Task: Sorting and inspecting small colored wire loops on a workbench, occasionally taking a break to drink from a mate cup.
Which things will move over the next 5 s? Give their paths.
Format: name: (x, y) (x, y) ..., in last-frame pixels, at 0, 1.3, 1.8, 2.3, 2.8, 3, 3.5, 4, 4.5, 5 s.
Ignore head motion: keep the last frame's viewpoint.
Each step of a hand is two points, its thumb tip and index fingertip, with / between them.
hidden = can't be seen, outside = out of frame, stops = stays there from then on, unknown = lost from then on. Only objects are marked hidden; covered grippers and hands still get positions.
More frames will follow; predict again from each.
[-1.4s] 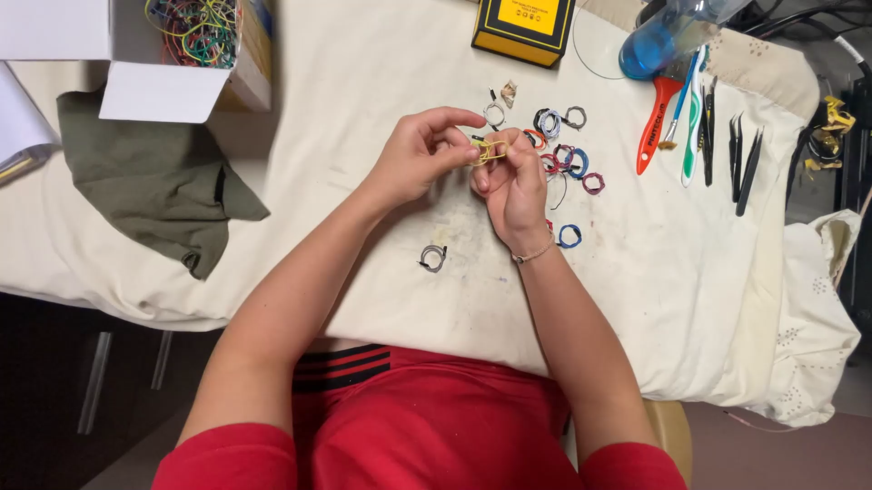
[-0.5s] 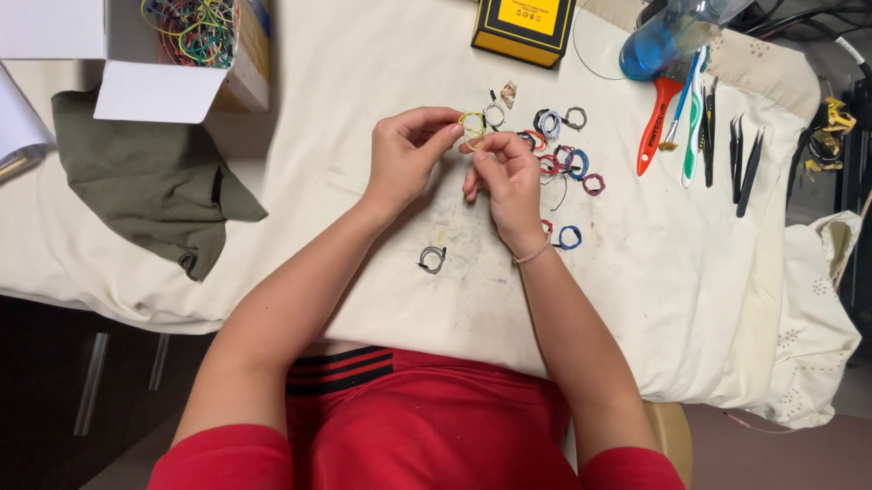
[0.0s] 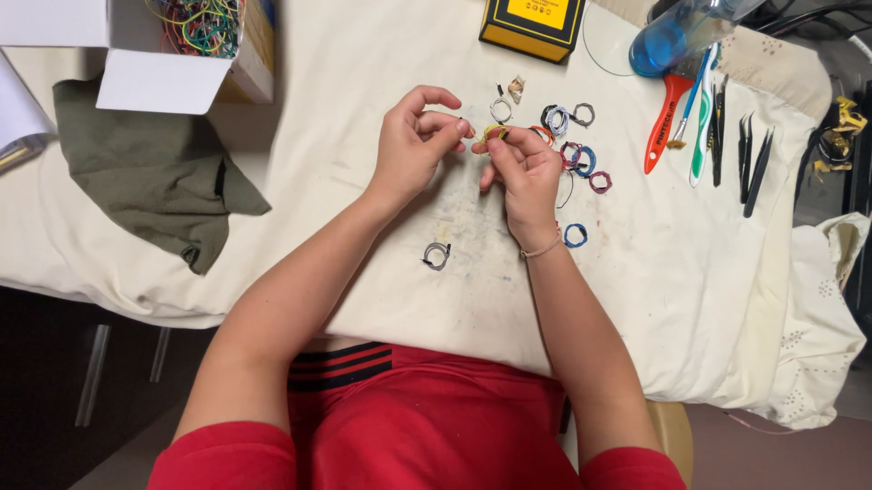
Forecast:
yellow jumper wire: (493, 135) (486, 128) (492, 125) (484, 126) (485, 126) (488, 126) (480, 129) (481, 141) (462, 127) (477, 139)
left hand: (466, 123)/(456, 110) (478, 135)/(478, 141) (483, 131)/(477, 121) (471, 130)/(474, 132) (478, 137)/(477, 136) (479, 133)/(481, 131) (472, 134)/(474, 138) (469, 133)/(468, 156) (454, 113)/(447, 122) (474, 132)/(479, 124)
right hand: (493, 141)/(492, 141) (501, 137)/(490, 124) (498, 138)/(489, 133) (504, 138)/(495, 131) (493, 142)/(491, 135) (497, 140)/(490, 137) (483, 146)/(489, 133) (518, 138)/(507, 149) (502, 154)/(496, 167) (492, 144)/(491, 143)

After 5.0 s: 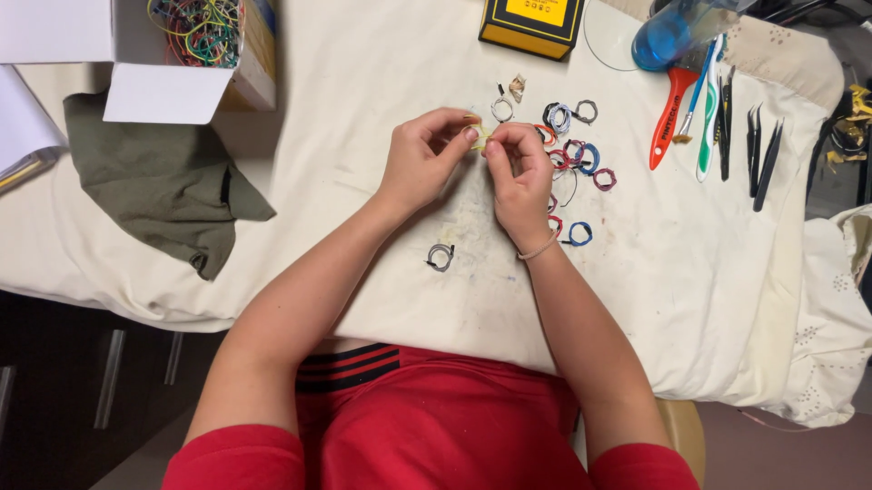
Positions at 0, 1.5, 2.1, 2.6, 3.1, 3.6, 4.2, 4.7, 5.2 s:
yellow jumper wire: (478, 139) (474, 150) (477, 141) (462, 141) (458, 145) (466, 159) (454, 137) (466, 155) (474, 149)
left hand: (474, 132)/(479, 124) (479, 137)/(483, 139) (467, 132)/(472, 131) (446, 121)/(461, 118) (447, 123)/(456, 136) (472, 133)/(455, 167) (451, 109)/(445, 149) (465, 135)/(449, 156) (474, 136)/(463, 155)
right hand: (493, 143)/(492, 142) (487, 142)/(491, 138) (480, 156)/(488, 153) (478, 164)/(475, 163) (480, 162)/(475, 168) (481, 163)/(475, 169) (482, 151)/(478, 150) (490, 169)/(487, 185) (480, 153)/(480, 150)

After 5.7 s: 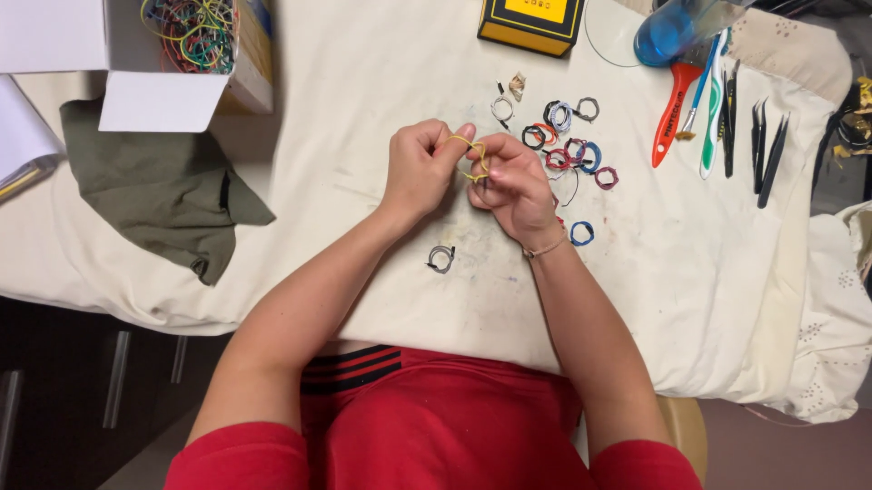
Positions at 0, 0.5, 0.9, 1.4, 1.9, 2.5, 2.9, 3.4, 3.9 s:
yellow jumper wire: (474, 158) (568, 141) (496, 134) (485, 125) (476, 131) (459, 131) (434, 119) (458, 142) (476, 151)
left hand: (468, 131)/(442, 165) (339, 63)/(362, 113) (484, 146)/(483, 131) (481, 147)/(480, 136) (459, 134)/(472, 139) (428, 126)/(430, 105) (425, 100)/(410, 92) (486, 154)/(433, 110) (453, 137)/(434, 151)
right hand: (492, 173)/(473, 147) (577, 127)/(585, 112) (497, 140)/(502, 123) (504, 136)/(511, 120) (494, 155)/(489, 137) (497, 140)/(479, 155) (498, 143)/(494, 162) (470, 160)/(460, 153) (518, 162)/(505, 174)

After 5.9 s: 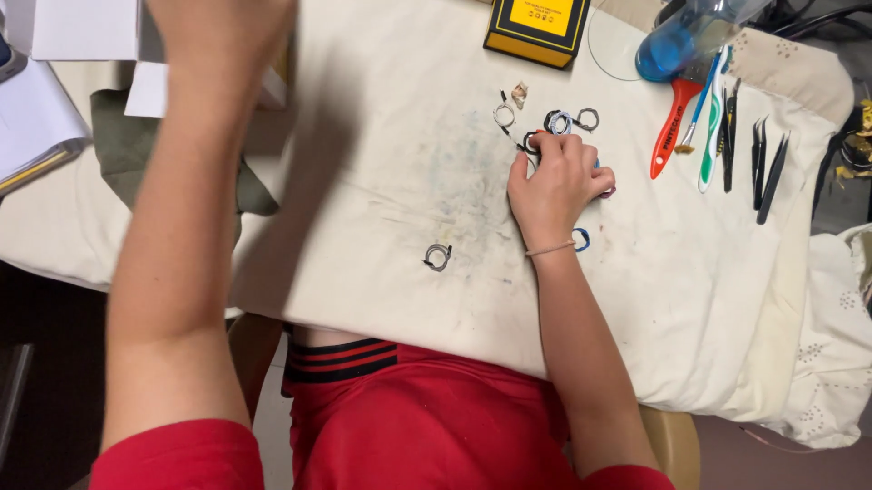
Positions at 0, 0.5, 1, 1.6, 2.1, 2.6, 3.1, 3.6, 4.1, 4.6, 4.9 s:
black jumper wire: (531, 142) (493, 144) (488, 146) (489, 146) (486, 146) (488, 152) (482, 138) (498, 156) (490, 139) (491, 145) (493, 152)
right hand: (526, 159)/(534, 151) (504, 144)/(510, 128) (492, 149)/(493, 140) (500, 145)/(506, 138) (495, 147)/(503, 142) (501, 148)/(502, 140) (512, 143)/(517, 133) (529, 137)/(540, 127) (494, 149)/(490, 141) (500, 150)/(504, 148) (504, 154)/(509, 143)

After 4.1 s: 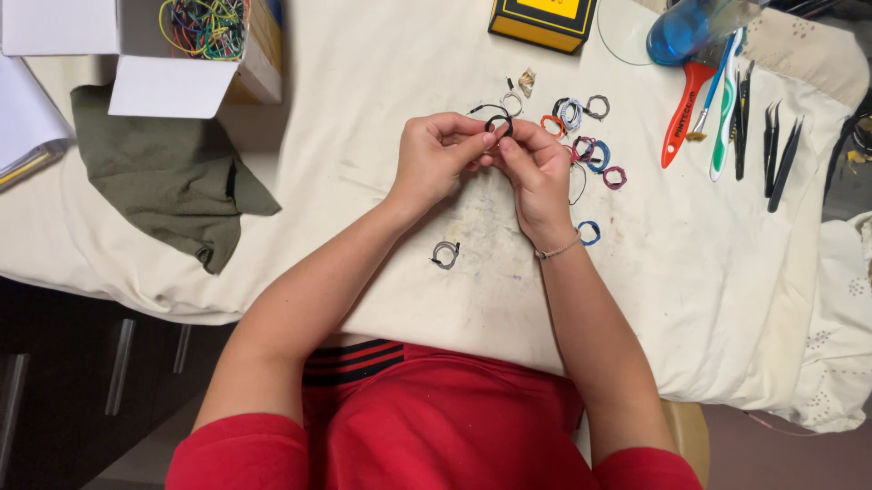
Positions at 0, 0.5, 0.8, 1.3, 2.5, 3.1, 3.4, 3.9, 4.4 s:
left hand: (492, 138)/(492, 126) (493, 149)/(498, 146) (492, 156)/(500, 153) (482, 139)/(486, 135) (486, 136)/(499, 132) (491, 134)/(491, 137) (485, 126)/(493, 125) (486, 129)/(485, 101) (497, 142)/(492, 117)
right hand: (502, 136)/(497, 128) (508, 137)/(511, 134) (511, 141)/(517, 130) (523, 129)/(516, 126) (506, 139)/(518, 132) (504, 139)/(509, 137) (508, 145)/(504, 142) (515, 136)/(522, 137) (514, 134)/(523, 133)

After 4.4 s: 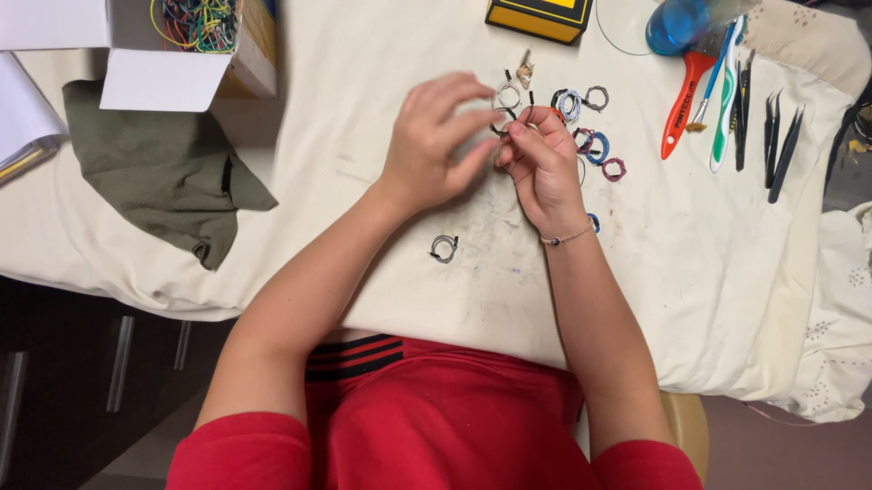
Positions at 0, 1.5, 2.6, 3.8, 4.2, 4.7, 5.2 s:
black jumper wire: (505, 121) (500, 123) (488, 114) (485, 112) (495, 99) (499, 117) (479, 117)
left hand: (493, 134)/(488, 109) (491, 130)/(499, 121) (474, 105)/(482, 109) (468, 116)/(480, 103) (455, 99)/(478, 39) (472, 123)/(493, 78) (454, 92)/(447, 75)
right hand: (511, 126)/(520, 125) (505, 126)/(508, 129) (495, 135)/(501, 137) (507, 130)/(504, 144) (518, 123)/(528, 101) (531, 125)/(526, 137) (523, 123)/(521, 130)

